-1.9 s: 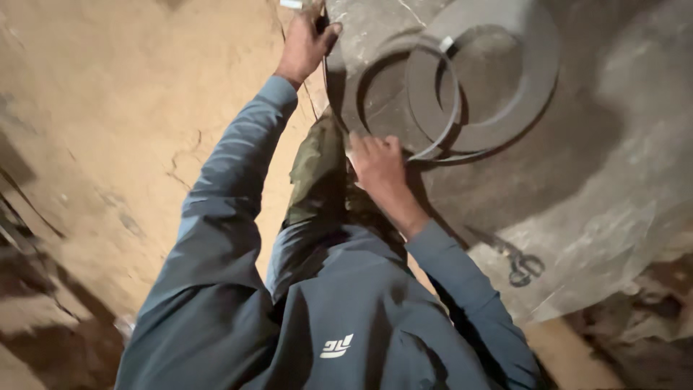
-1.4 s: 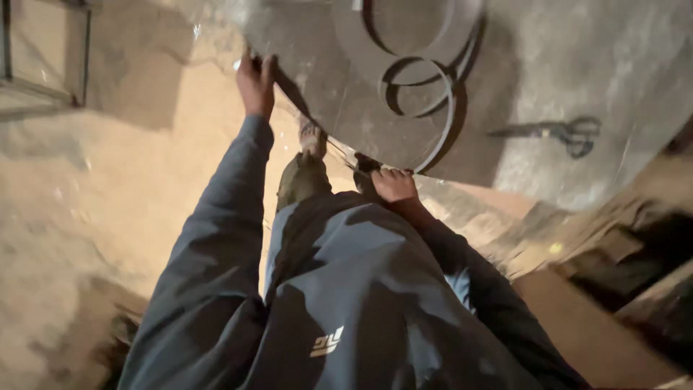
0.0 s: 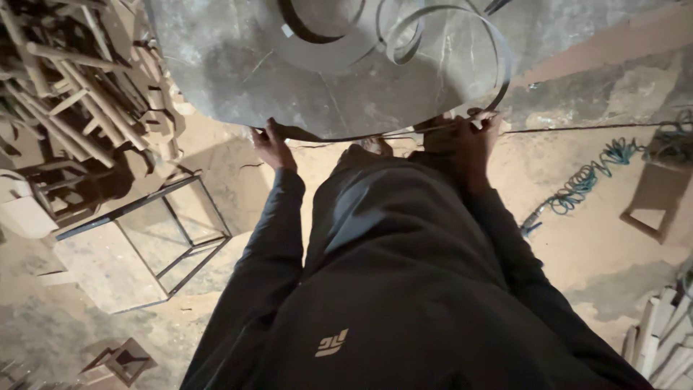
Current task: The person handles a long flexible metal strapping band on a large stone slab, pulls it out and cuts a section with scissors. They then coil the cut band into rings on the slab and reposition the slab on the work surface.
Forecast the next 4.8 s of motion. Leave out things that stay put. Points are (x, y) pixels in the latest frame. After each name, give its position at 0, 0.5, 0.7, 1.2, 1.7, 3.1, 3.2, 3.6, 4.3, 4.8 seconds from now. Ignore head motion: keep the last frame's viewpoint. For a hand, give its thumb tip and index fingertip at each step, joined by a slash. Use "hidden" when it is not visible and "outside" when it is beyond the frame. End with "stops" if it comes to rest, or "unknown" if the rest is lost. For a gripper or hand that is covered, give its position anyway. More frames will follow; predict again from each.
grey coiled edge banding strip: (498, 49) (496, 80) (504, 62) (512, 75) (437, 120) (477, 25) (472, 21) (470, 3) outside (468, 13)
left hand: (264, 113)/(260, 110) (265, 118)/(254, 111) (265, 117)/(252, 109) (264, 118)/(249, 111) (263, 114)/(255, 110) (289, 133)/(282, 124) (293, 130)/(288, 132) (412, 139)/(409, 137) (455, 97)/(463, 97) (443, 97)/(454, 104)
right hand: (458, 119)/(477, 115) (473, 106)/(489, 108) (473, 108)/(491, 104) (469, 97)/(481, 92) (507, 84)/(510, 84) (511, 77)/(510, 83) (512, 74)/(513, 81) (505, 80)/(507, 86) (568, 47)/(581, 41) outside

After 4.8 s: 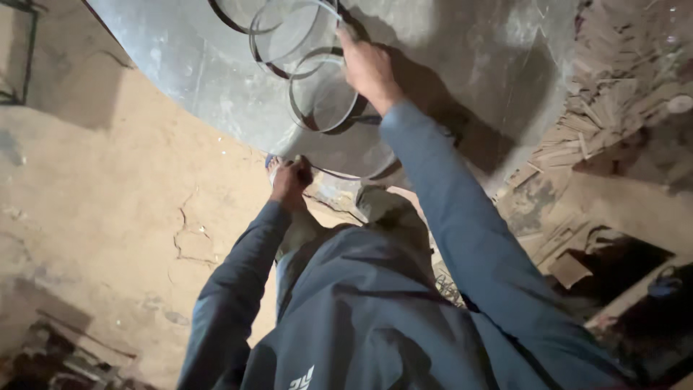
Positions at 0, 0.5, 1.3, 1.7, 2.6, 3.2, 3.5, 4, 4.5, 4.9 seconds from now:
grey coiled edge banding strip: (346, 108) (466, 185) (465, 210) (495, 97) (435, 56) (414, 49) (418, 53) (418, 56) (420, 57) (421, 72)
left hand: (301, 148)/(304, 160) (316, 174)/(309, 167) (299, 149)/(302, 159) (294, 146)/(304, 150) (432, 198)/(433, 200) (431, 198)/(433, 203) (430, 204)/(433, 205) stops
right hand: (339, 55)/(339, 18) (518, 161)/(523, 155) (514, 176)/(499, 190) (513, 149)/(502, 148) (492, 151)/(494, 148) outside outside outside outside outside

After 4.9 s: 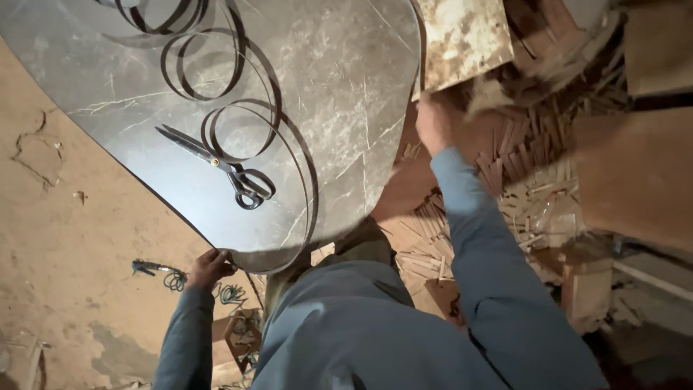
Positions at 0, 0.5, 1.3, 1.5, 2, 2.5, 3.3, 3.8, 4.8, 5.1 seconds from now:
grey coiled edge banding strip: (271, 125) (307, 151) (318, 215) (322, 213) (322, 210) (323, 199) (312, 147) (296, 127) (266, 81) (258, 71)
left hand: (230, 246)/(236, 250) (228, 239)/(234, 241) (255, 237)/(258, 243) (257, 238)/(261, 242) (259, 240)/(260, 245) (261, 246)/(264, 247) (264, 240)/(270, 243) (254, 244)/(258, 244) (244, 265)/(248, 259) (243, 268)/(248, 262)
right hand: (420, 98)/(418, 93) (378, 204)/(373, 199) (274, 251)/(293, 236) (269, 248)/(290, 233) (264, 248)/(267, 242) (267, 246)/(263, 245) (295, 261)/(294, 258) (297, 241)/(297, 235) outside outside

